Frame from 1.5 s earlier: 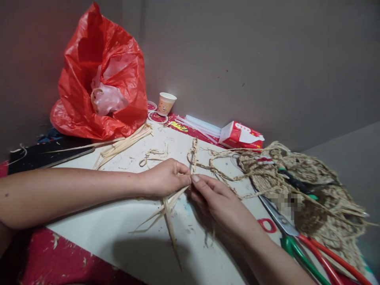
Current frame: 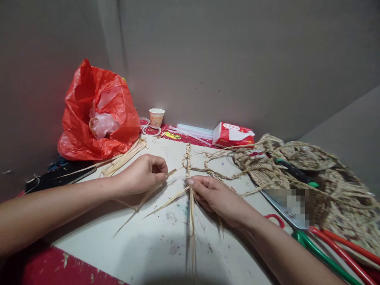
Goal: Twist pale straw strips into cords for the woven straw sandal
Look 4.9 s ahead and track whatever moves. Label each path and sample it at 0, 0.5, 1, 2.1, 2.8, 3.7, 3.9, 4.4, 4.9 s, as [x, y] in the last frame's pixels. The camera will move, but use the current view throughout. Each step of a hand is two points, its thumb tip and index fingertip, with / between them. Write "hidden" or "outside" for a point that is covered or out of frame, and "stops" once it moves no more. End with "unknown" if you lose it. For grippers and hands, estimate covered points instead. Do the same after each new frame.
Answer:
braided straw cord: [188, 173] [188, 173] [188, 173] [188, 173] [185, 174] [186, 176] [186, 177] [190, 172] [196, 172]
pale straw strip: [145, 198] [159, 225] [152, 214] [145, 209] hidden hidden hidden hidden hidden
left hand: [168, 179]/[168, 182] [190, 200]/[184, 185] [186, 190]/[181, 191] [191, 188]/[191, 198] [187, 187]/[184, 194] [185, 187]/[182, 196] [184, 188]/[179, 197] [187, 187]/[190, 197] [197, 193]/[200, 188]
right hand: [184, 179]/[198, 194] [183, 180]/[192, 194] [185, 176]/[195, 195] [186, 178]/[195, 192] [184, 183]/[193, 196] [183, 187]/[202, 198] [181, 189]/[198, 198] [185, 178]/[188, 193] [189, 176]/[195, 184]

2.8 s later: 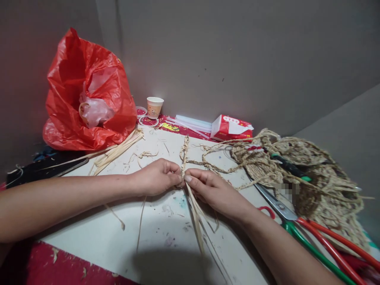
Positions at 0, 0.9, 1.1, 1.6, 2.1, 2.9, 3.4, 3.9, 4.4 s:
braided straw cord: [183, 167] [185, 169] [185, 170] [189, 165] [195, 165] [185, 170] stops
left hand: [185, 180]/[181, 188] [183, 181]/[179, 190] [182, 181]/[177, 190] [185, 180]/[188, 191] [196, 187]/[198, 181] [182, 183]/[184, 193] [188, 182]/[188, 189] [189, 182]/[190, 192] [189, 182]/[184, 190]
right hand: [183, 176]/[191, 189] [181, 180]/[199, 191] [179, 183]/[195, 192] [184, 171]/[186, 186] [189, 170]/[194, 178] [180, 178]/[188, 178] [183, 174]/[190, 175] [185, 179]/[187, 169] [189, 182]/[184, 172]

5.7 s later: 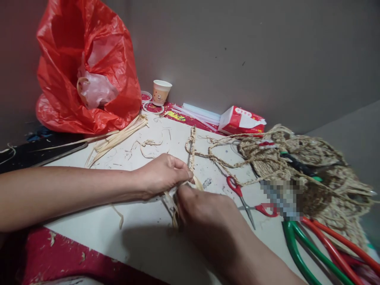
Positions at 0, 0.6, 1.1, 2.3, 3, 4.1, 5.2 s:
braided straw cord: [191, 162] [191, 159] [191, 160] [190, 160] [189, 161] [190, 161] [199, 158]
left hand: [193, 177]/[189, 184] [195, 176]/[191, 183] [185, 175]/[184, 185] [192, 176]/[192, 184] [192, 173]/[186, 183] [196, 175]/[187, 183] [177, 161]/[171, 172]
right hand: [186, 206]/[182, 210] [186, 167]/[196, 189] [188, 171]/[204, 185] [187, 169]/[194, 182] [187, 177]/[188, 189] unknown

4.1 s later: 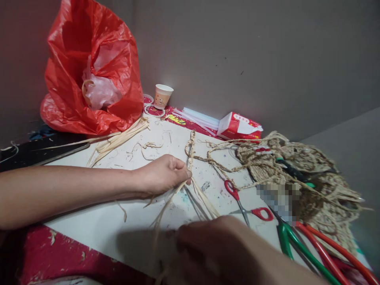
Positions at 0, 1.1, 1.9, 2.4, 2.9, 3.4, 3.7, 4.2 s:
braided straw cord: [190, 164] [199, 162] [196, 162] [197, 159] [197, 160] [196, 160] [197, 160] [193, 161]
pale straw strip: hidden hidden hidden [100, 136] [90, 135] [137, 180] [148, 199] [149, 202]
left hand: [195, 177]/[187, 186] [178, 164]/[172, 174] [102, 180]/[98, 188] [111, 133]/[102, 139] [112, 125]/[112, 127] [183, 160]/[175, 167] [188, 172]/[181, 174] [190, 173]/[185, 179]

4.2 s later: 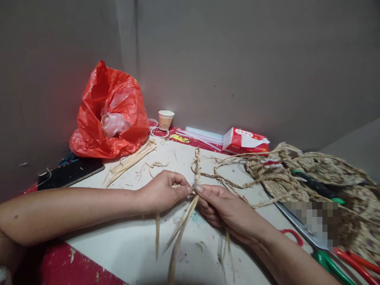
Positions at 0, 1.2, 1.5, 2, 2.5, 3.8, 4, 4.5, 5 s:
braided straw cord: [197, 179] [198, 183] [195, 182] [195, 186] [195, 187] [192, 189] [191, 188] [191, 185] [191, 185]
pale straw strip: [158, 220] [161, 254] [156, 213] hidden hidden hidden hidden hidden hidden
left hand: [195, 190]/[191, 197] [191, 203]/[194, 201] [187, 185]/[189, 180] [192, 196]/[187, 204] [198, 202]/[192, 206] [197, 203]/[189, 208] [196, 201]/[192, 207] [195, 202]/[190, 206] [184, 198]/[178, 208]
right hand: [194, 186]/[208, 206] [189, 189]/[199, 206] [189, 191]/[202, 208] [192, 203]/[207, 214] [196, 204]/[208, 219] [192, 226]/[190, 231] [183, 251]/[201, 269] [188, 194]/[203, 213] [186, 194]/[201, 215]

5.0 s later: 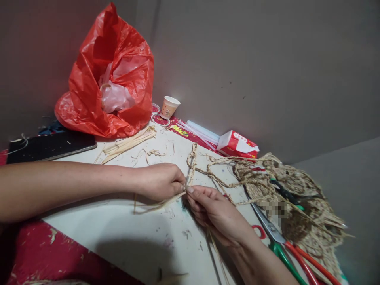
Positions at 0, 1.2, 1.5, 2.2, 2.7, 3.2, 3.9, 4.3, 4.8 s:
left hand: [182, 190]/[175, 198] [186, 193]/[189, 206] [186, 193]/[182, 202] [187, 194]/[183, 202] [194, 197]/[191, 204] [197, 199]/[194, 206] [180, 203]/[179, 208] [178, 236]/[170, 247] [189, 194]/[191, 207]
right hand: [185, 186]/[195, 206] [188, 191]/[190, 204] [186, 194]/[187, 207] [188, 200]/[193, 220] [175, 251]/[186, 273] [189, 187]/[192, 211] [187, 186]/[200, 210] [189, 188]/[194, 204] [191, 191]/[195, 206]

